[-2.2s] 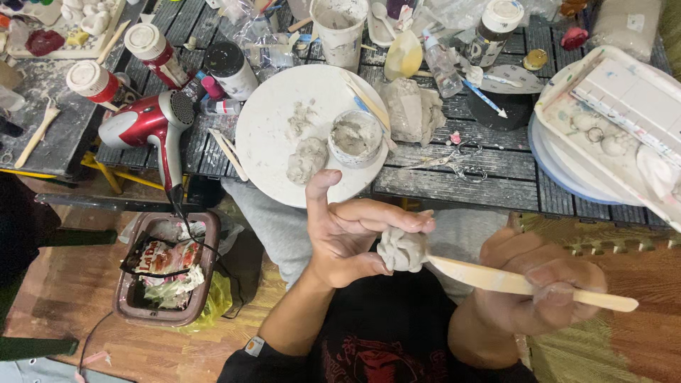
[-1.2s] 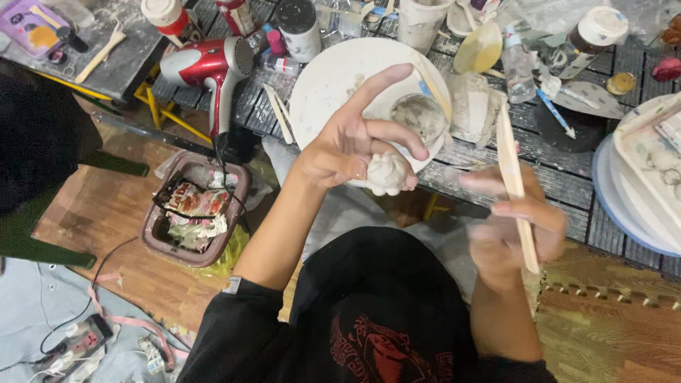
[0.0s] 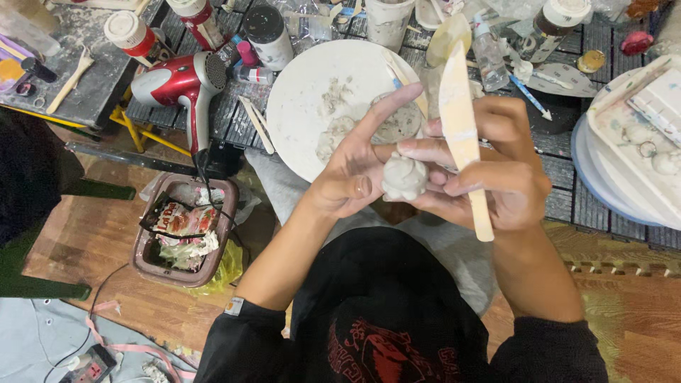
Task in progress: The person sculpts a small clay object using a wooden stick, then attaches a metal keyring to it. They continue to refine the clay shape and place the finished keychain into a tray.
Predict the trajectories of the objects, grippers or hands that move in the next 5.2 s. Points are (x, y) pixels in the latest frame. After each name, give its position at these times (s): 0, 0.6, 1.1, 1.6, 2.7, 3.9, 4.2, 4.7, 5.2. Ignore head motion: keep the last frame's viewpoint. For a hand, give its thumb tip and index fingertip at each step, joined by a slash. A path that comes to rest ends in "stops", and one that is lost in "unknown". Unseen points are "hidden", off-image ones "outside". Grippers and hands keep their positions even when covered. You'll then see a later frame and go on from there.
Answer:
small sculpted clay figure: (404, 178) (405, 174) (343, 160) (287, 139) (289, 123) (289, 129) stops
wooden sculpting knife: (467, 144) (469, 175) (480, 173) (380, 179) (375, 170) (379, 174) stops
left hand: (371, 188)/(409, 93) (389, 202)/(405, 127) (333, 177)/(347, 137) (296, 158)/(282, 124) (305, 135)/(275, 99) (311, 140)/(267, 91) (306, 140)/(267, 105) (248, 137)/(246, 131) (310, 108)/(315, 101)
right hand: (403, 196)/(451, 168) (408, 181)/(444, 188) (444, 204)/(449, 183) (376, 201)/(376, 182) (374, 200)/(373, 180) (392, 217)/(393, 204) (429, 214)/(428, 201) (473, 144)/(475, 138) (412, 93)/(409, 74)

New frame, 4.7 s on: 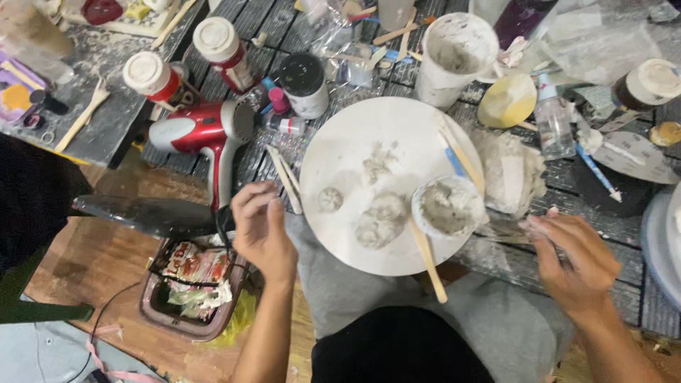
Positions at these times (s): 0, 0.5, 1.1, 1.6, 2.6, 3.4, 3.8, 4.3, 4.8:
clear plastic bag of keyrings: (343, 51) (343, 51) (343, 51) (343, 51) (322, 27) (383, 58) (365, 70) (356, 71) (340, 67)
left hand: (276, 200)/(275, 194) (354, 187)/(361, 181) (362, 165)/(355, 179) (314, 39)/(309, 28) outside (351, 74)/(365, 54) (373, 63)/(378, 53) (339, 62)/(340, 53) (338, 39)/(346, 43)
right hand: (531, 225)/(534, 221) (479, 185)/(479, 166) (506, 183)/(528, 173) (516, 183)/(540, 172) (418, 4)/(407, 4) outside (407, 8)/(394, 10) (380, 38)/(368, 19) (395, 22)/(378, 1)

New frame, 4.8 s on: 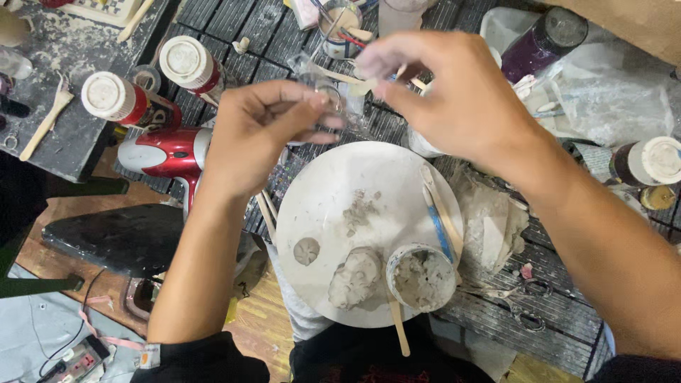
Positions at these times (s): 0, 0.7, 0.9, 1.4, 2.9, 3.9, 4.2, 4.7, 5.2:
metal keyring with chain: (330, 102) (391, 188) (408, 203) (444, 290) (422, 369) outside outside outside (416, 379)
left hand: (318, 101)/(329, 101) (374, 187)/(389, 177) (397, 210)/(406, 201) (413, 317)/(422, 278) (405, 375)/(412, 370) outside outside (316, 338)/(307, 330) (310, 248)/(298, 222)
right hand: (384, 86)/(368, 60) (399, 227)/(389, 188) (408, 224)/(404, 203) (450, 296)/(446, 278) (428, 372)/(437, 359) (400, 381)/(404, 369) (400, 367)/(406, 362) (410, 382)/outside (419, 378)/(425, 378)

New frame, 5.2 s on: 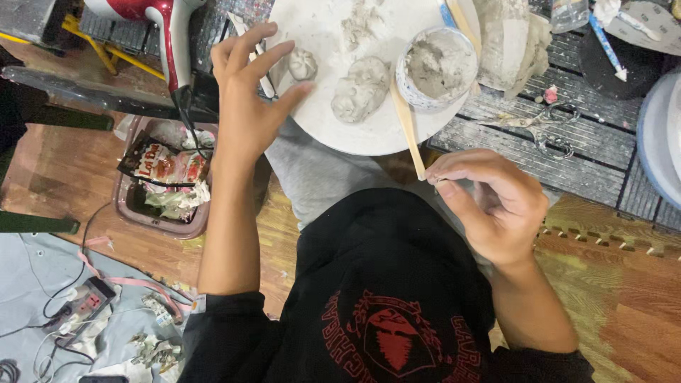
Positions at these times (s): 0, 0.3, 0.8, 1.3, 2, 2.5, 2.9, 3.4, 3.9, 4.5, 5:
small sculpted clay figure: (301, 64) (301, 64) (355, 128) (404, 148) (432, 178) (443, 189) (446, 188) (449, 192) (450, 198) (455, 202) (457, 200)
metal keyring with chain: (438, 181) (437, 177) (419, 185) (432, 169) (472, 198) (477, 211) (466, 212) (464, 210) (462, 217) (464, 224) (465, 226)
left hand: (309, 92)/(291, 47) (310, 91)/(295, 51) (359, 149)/(345, 101) (406, 172)/(400, 116) (426, 218)/(446, 154) (438, 215)/(459, 168) (441, 222)/(457, 156) (444, 223)/(459, 163) (442, 228)/(453, 177) (440, 235)/(464, 178) (437, 234)/(472, 178)
right hand: (441, 183)/(449, 171) (440, 179)/(447, 170) (425, 184)/(437, 170) (439, 170)/(451, 157) (474, 195)/(491, 190) (482, 202)/(499, 198) (471, 218)/(487, 205) (467, 216)/(484, 203) (464, 221)/(478, 209) (468, 226)/(485, 209) (466, 233)/(485, 213)

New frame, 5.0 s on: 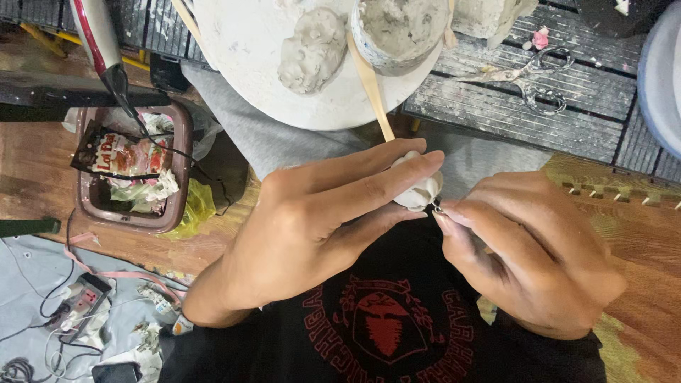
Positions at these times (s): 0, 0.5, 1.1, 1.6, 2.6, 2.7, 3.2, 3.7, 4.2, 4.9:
small sculpted clay figure: (418, 187) (420, 189) (422, 192) (424, 194) (426, 200) (427, 202) (428, 211) (402, 195) (396, 199) (383, 204)
metal keyring with chain: (437, 209) (438, 210) (438, 212) (439, 214) (447, 215) (451, 218) (457, 223) (423, 195) (415, 187) (430, 165)
left hand: (404, 222)/(437, 158) (410, 223)/(439, 161) (411, 226)/(440, 165) (410, 225)/(442, 167) (417, 237)/(440, 167) (418, 240)/(441, 165) (426, 259)/(439, 170) (387, 206)/(412, 169) (369, 184)/(420, 183) (353, 183)/(412, 200)
right hand: (441, 215)/(457, 194) (438, 225)/(458, 202) (438, 232)/(454, 206) (440, 228)/(456, 204) (444, 245)/(456, 203) (452, 252)/(460, 206) (463, 236)/(478, 215) (487, 182)/(488, 171) (444, 212)/(450, 162) (474, 153)/(487, 109)

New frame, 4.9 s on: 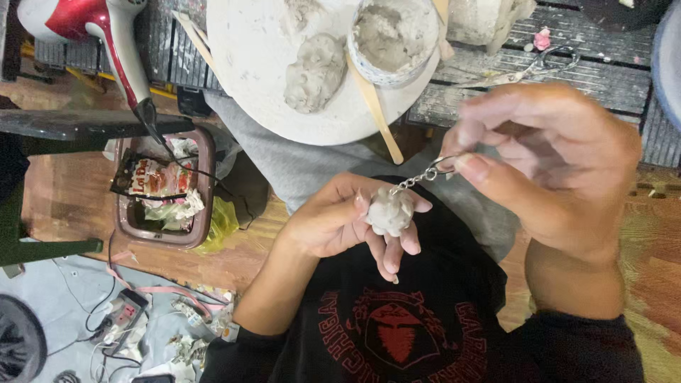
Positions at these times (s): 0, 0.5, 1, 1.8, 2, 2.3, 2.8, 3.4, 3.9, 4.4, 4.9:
small sculpted clay figure: (389, 212) (393, 214) (376, 205) (368, 204) (374, 214) (386, 248) (391, 261) (423, 124) (433, 174) (435, 184) (413, 176)
wooden sculpting knife: (376, 110) (376, 110) (376, 110) (380, 118) (467, 154) (552, 256) (546, 262) (634, 167) (578, 276) (569, 284) (583, 264)
metal keyring with chain: (431, 172) (399, 166) (389, 164) (352, 213) (364, 227) (379, 269) (384, 281) (419, 146) (421, 209) (425, 221) hidden
left hand: (358, 193)/(419, 207) (360, 196)/(420, 211) (340, 182)/(410, 201) (365, 231)/(375, 171) (370, 244)/(381, 181) (382, 269)/(386, 222) (384, 280)/(393, 234) (419, 160)/(426, 89) (412, 215)/(421, 151) (412, 227)/(427, 154) (388, 215)/(400, 158)
right hand: (471, 158)/(480, 115) (406, 141)/(408, 72) (408, 128)/(399, 94) (394, 169)/(385, 149) (506, 170)/(497, 161) (631, 249)/(631, 243) (655, 263)/(601, 255) (675, 187)/(647, 186) (620, 304)/(611, 270) (623, 326)/(598, 287) (647, 288)/(626, 264)

